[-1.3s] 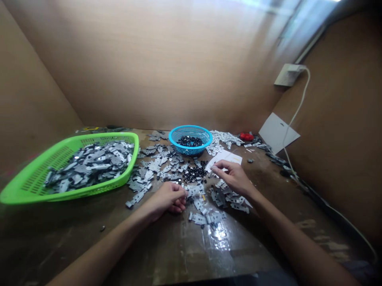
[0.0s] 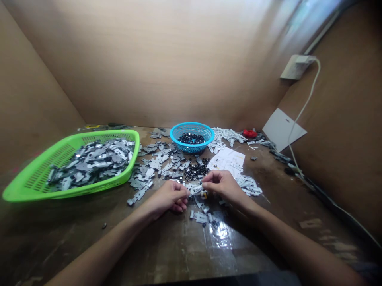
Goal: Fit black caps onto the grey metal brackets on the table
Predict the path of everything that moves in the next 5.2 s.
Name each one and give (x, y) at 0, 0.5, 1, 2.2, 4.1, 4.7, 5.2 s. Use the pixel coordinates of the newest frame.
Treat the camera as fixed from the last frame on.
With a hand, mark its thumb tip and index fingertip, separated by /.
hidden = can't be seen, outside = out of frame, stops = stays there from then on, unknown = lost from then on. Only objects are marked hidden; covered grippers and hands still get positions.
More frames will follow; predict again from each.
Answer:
left hand: (191, 193)/(189, 198) (191, 192)/(189, 196) (194, 192)/(191, 196) (195, 193)/(198, 188) (189, 185)/(187, 190) (192, 186)/(188, 191) (193, 186)/(188, 190)
right hand: (204, 186)/(204, 184) (205, 183)/(203, 181) (208, 184)/(211, 190) (214, 185)/(210, 185) (211, 139)/(211, 133) (234, 166)/(229, 166) (230, 163)/(227, 159)

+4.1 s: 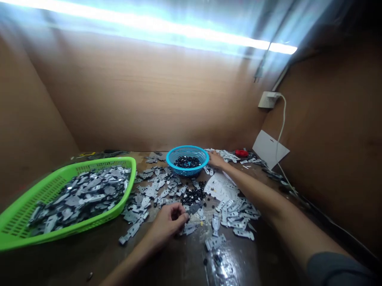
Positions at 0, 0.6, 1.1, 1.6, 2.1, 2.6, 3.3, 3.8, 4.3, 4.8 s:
grey metal bracket: (194, 209) (196, 212) (197, 209) (196, 211) (198, 209) (198, 220) (196, 212) (187, 212) (190, 215) (197, 220)
left hand: (188, 215)/(185, 220) (191, 216)/(186, 222) (191, 215)/(187, 221) (192, 216)/(187, 222) (194, 217)/(192, 223) (196, 221)/(190, 228) (192, 216)/(189, 224) (181, 204)/(180, 209) (185, 209)/(184, 215) (191, 226)/(189, 231)
right hand: (206, 162)/(206, 156) (231, 189)/(226, 189) (226, 186)/(224, 183) (244, 154)/(241, 155) (371, 280)/(364, 268) (240, 182)/(238, 183) (221, 186)/(218, 187) (216, 208)/(215, 209) (208, 206)/(207, 205) (211, 215)/(210, 214)

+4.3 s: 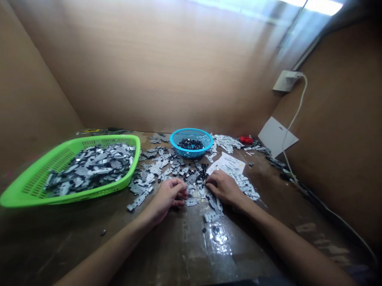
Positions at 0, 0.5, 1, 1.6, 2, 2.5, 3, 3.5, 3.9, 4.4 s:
grey metal bracket: (192, 190) (199, 195) (197, 197) stops
left hand: (188, 185)/(186, 189) (193, 199)/(191, 204) (194, 199)/(191, 204) (193, 202)/(192, 205) (194, 201)/(192, 205) (194, 201)/(192, 205) (195, 201)/(192, 205) (194, 200)/(192, 205) stops
right hand: (209, 184)/(208, 184) (212, 191)/(212, 190) (208, 198)/(207, 196) (209, 181)/(206, 179) (210, 183)/(206, 181) (212, 185)/(208, 183) (210, 188)/(207, 189) (212, 183)/(211, 182) (199, 201)/(197, 200) (204, 194)/(200, 194)

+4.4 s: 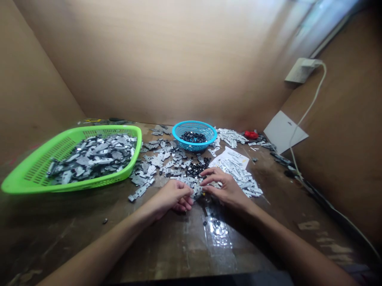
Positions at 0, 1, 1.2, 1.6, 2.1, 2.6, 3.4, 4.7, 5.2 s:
left hand: (195, 192)/(192, 197) (197, 193)/(193, 200) (197, 195)/(194, 202) (199, 197)/(195, 205) (198, 194)/(194, 202) (197, 192)/(193, 200) (195, 190)/(191, 195) (196, 191)/(192, 198) (195, 189)/(192, 194)
right hand: (206, 188)/(202, 188) (206, 188)/(200, 185) (201, 193)/(196, 192) (200, 194)/(196, 194) (202, 193)/(197, 192) (230, 166)/(229, 164) (229, 161)/(223, 160) (207, 183)/(207, 184) (208, 183)/(205, 179)

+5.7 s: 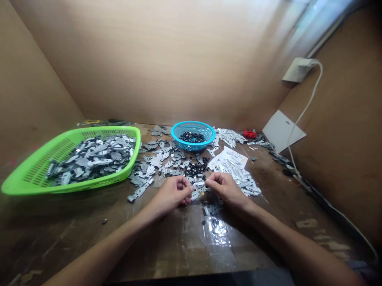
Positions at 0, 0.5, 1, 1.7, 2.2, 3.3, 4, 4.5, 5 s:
grey metal bracket: (199, 187) (157, 147) hidden hidden hidden hidden hidden hidden hidden
grey metal bracket: hidden hidden hidden (197, 195) (199, 188) (200, 188) (196, 186) (196, 186) (198, 189)
left hand: (196, 187)/(193, 188) (150, 150)/(164, 149) (171, 175)/(172, 173) (197, 206)/(192, 202) (196, 197)/(192, 194) (198, 198)/(194, 194) (191, 183)/(188, 188) (191, 183)/(188, 188) (193, 188)/(190, 194)
right hand: (208, 181)/(210, 187) (210, 175)/(207, 165) (209, 180)/(203, 175) (205, 176)/(201, 175) (209, 179)/(207, 179) (208, 178)/(210, 188) (210, 176)/(208, 179) (212, 178)/(208, 178) (212, 175)/(210, 175)

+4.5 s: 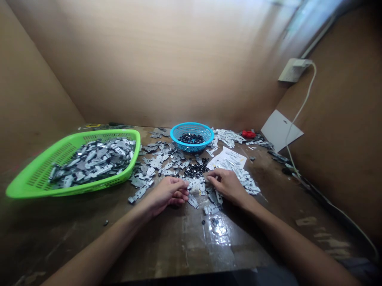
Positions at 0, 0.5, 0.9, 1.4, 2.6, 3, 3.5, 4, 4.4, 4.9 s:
left hand: (190, 183)/(187, 189) (192, 188)/(189, 194) (192, 191)/(191, 196) (191, 190)/(191, 195) (192, 188)/(190, 193) (192, 188)/(190, 193) (192, 188)/(188, 192) (191, 187)/(188, 192) (191, 188)/(189, 192) (193, 191)/(190, 195)
right hand: (211, 178)/(207, 178) (211, 176)/(209, 175) (199, 189)/(196, 189) (200, 192)/(196, 187) (234, 169)/(228, 165) (233, 174)/(229, 175) (230, 174)/(222, 170) (232, 170)/(226, 165) (230, 166)/(223, 159) (223, 167)/(222, 167)

